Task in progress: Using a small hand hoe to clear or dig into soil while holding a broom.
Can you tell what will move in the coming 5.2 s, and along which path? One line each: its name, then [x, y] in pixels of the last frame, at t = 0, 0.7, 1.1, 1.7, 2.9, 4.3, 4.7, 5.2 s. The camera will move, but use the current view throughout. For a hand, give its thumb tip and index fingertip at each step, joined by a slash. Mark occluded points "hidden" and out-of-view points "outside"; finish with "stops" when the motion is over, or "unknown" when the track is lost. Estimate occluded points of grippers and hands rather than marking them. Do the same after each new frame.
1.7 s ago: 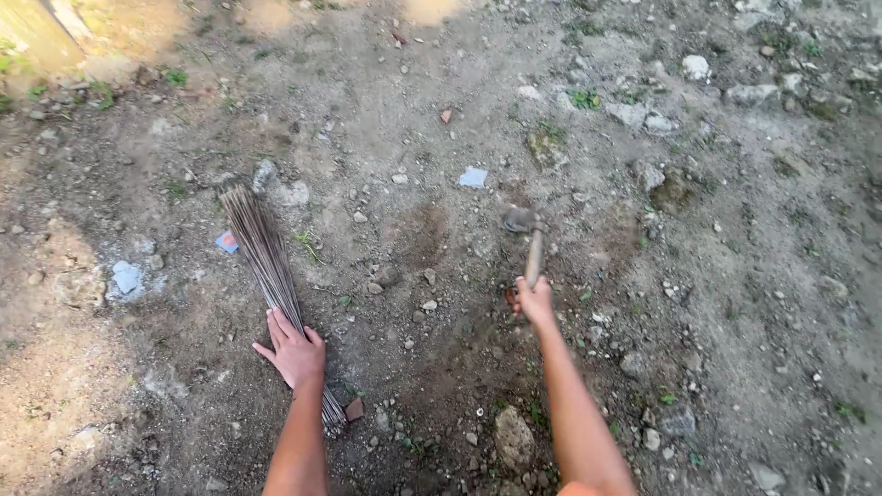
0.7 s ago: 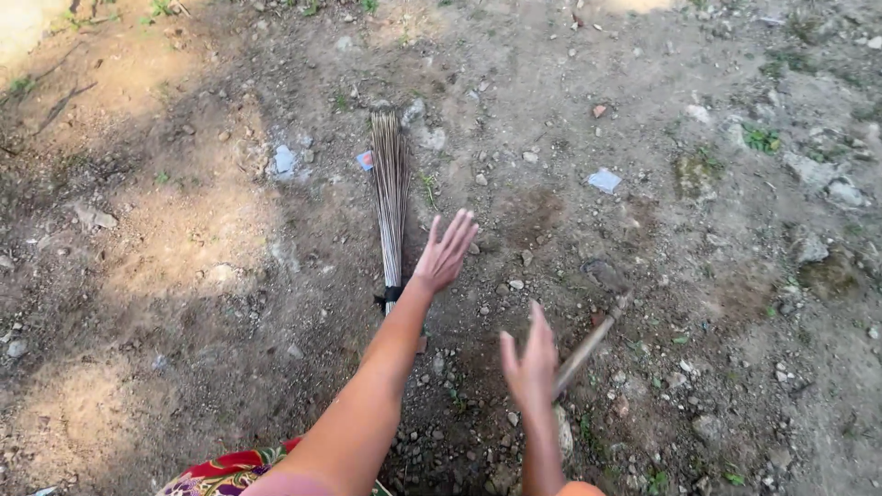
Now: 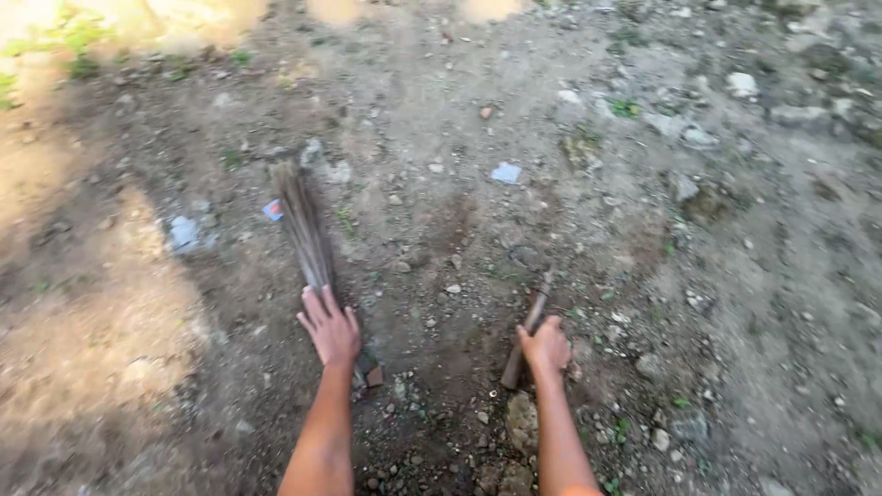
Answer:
small hand hoe with wooden handle: [536, 309] [534, 321] [586, 330] [527, 353] [693, 289] [596, 275] [607, 308] [441, 279]
left hand: [351, 307]/[324, 283] [342, 305]/[313, 283] [339, 303]/[313, 281] [335, 305]/[309, 284] [332, 300]/[307, 280] [328, 319]/[304, 288] [327, 323]/[305, 290] [320, 322]/[297, 292]
right hand: [517, 329]/[548, 325] [525, 330]/[520, 342] [568, 332]/[556, 340] [507, 358]/[506, 357] [658, 248]/[635, 268] [582, 278]/[581, 283] [596, 302]/[601, 302] [430, 284]/[433, 296]

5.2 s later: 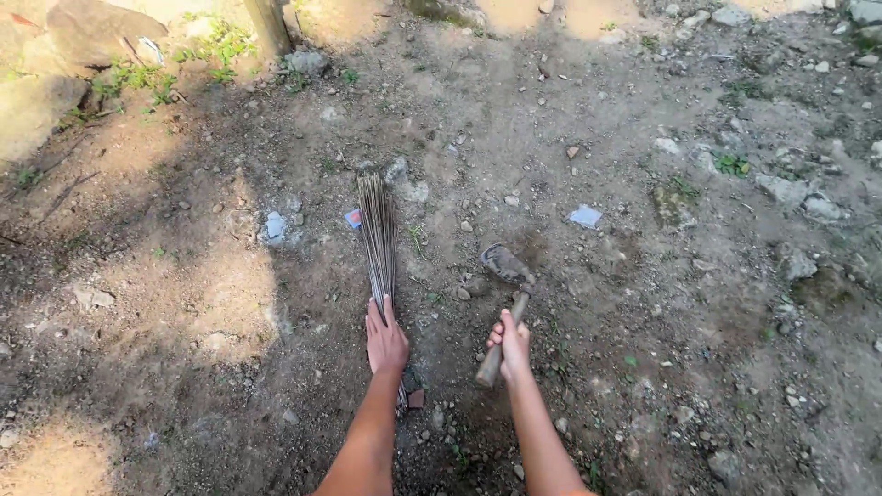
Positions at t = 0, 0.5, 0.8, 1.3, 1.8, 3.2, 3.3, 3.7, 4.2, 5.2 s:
small hand hoe with wooden handle: [517, 306] [455, 248] [452, 283] [527, 344] [582, 330] [579, 336] [568, 341] [581, 329] [571, 313] [610, 341]
right hand: [504, 309]/[505, 321] [443, 251]/[446, 259] [441, 295]/[444, 299] [512, 353]/[510, 361] [563, 342]/[562, 347] [563, 360]/[574, 366] [557, 360]/[570, 366] [573, 350]/[584, 355] [557, 329]/[568, 335] [591, 363]/[596, 370]

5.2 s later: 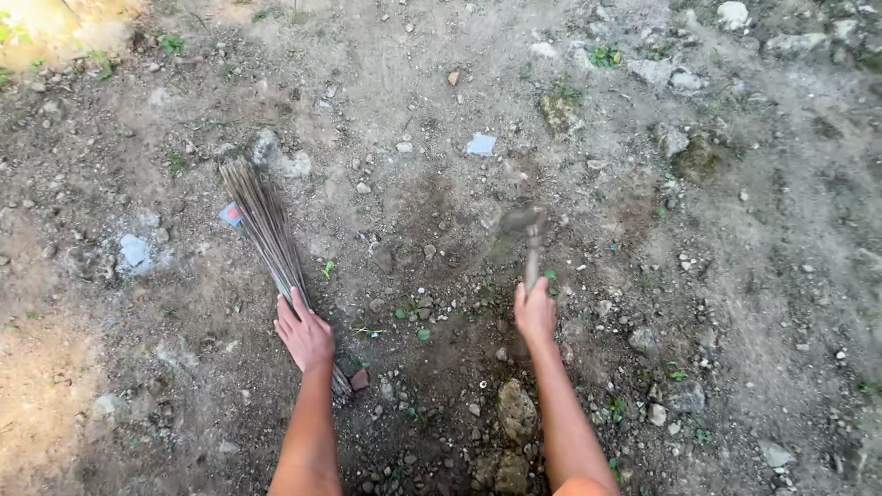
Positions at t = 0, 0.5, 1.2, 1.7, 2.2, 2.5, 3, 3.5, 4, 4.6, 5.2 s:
small hand hoe with wooden handle: [532, 260] [558, 251] [536, 266] [501, 319] [474, 353] [570, 315] [660, 314] [705, 312] [729, 305] [712, 316] [837, 331]
right hand: [521, 286]/[527, 291] [541, 275]/[548, 283] [524, 291]/[532, 291] [482, 333]/[483, 338] [456, 370]/[451, 374] [545, 318]/[543, 319] [637, 311]/[633, 316] [712, 314]/[709, 331] [714, 322]/[709, 336] [707, 323]/[700, 339] [825, 331]/[815, 342]

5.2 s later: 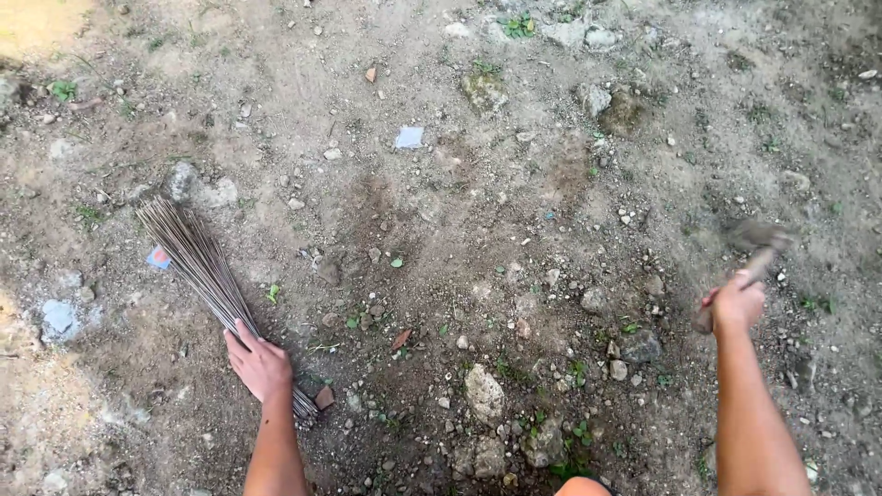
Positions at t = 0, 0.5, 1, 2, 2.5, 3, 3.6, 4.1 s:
small hand hoe with wooden handle: [754, 266] [764, 263] [729, 263] [638, 201] [586, 221] [584, 238] [596, 281] [569, 265]
right hand: [744, 268]/[737, 279] [761, 265]/[738, 275] [729, 261]/[714, 282] [641, 207]/[626, 226] [594, 233]/[580, 256] [592, 248]/[579, 265] [596, 291]/[583, 300] [572, 278]/[558, 292]

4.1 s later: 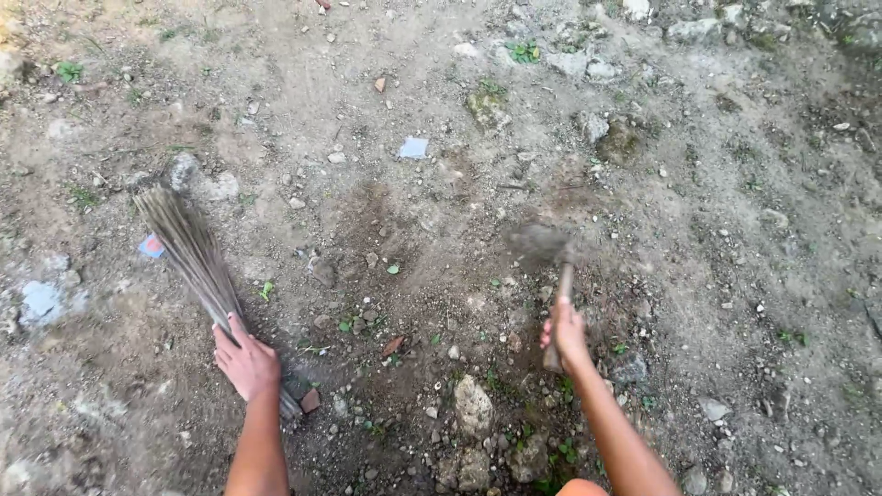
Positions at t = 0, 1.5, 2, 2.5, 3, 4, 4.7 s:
small hand hoe with wooden handle: [564, 282] [591, 220] [563, 226] [572, 229] [586, 219] [567, 218] [545, 175]
right hand: [566, 295]/[552, 309] [573, 231]/[572, 241] [554, 243]/[557, 255] [556, 241]/[558, 252] [567, 233]/[567, 245] [552, 231]/[553, 242] [534, 182]/[526, 196]

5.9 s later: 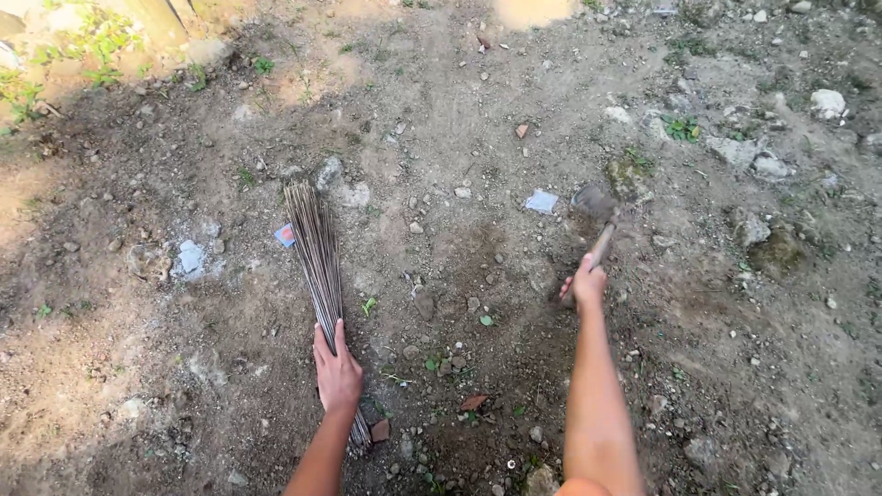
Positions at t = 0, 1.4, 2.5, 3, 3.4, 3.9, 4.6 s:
small hand hoe with wooden handle: [601, 241] [527, 334] [327, 112] [309, 139] [322, 195] [298, 156] [312, 173]
stick broom: [325, 303] [147, 346] [156, 305] stops
left hand: [346, 353]/[336, 318] [157, 381]/[148, 338] [161, 323]/[105, 315] [167, 321]/[130, 313] [169, 322]/[135, 330] [164, 304]/[106, 306] [164, 302]/[106, 303]
right hand: [588, 251]/[579, 266] [541, 362]/[551, 358] [343, 124]/[355, 143] [324, 154]/[341, 167] [344, 201]/[363, 206] [315, 162]/[334, 175] [326, 183]/[347, 187]

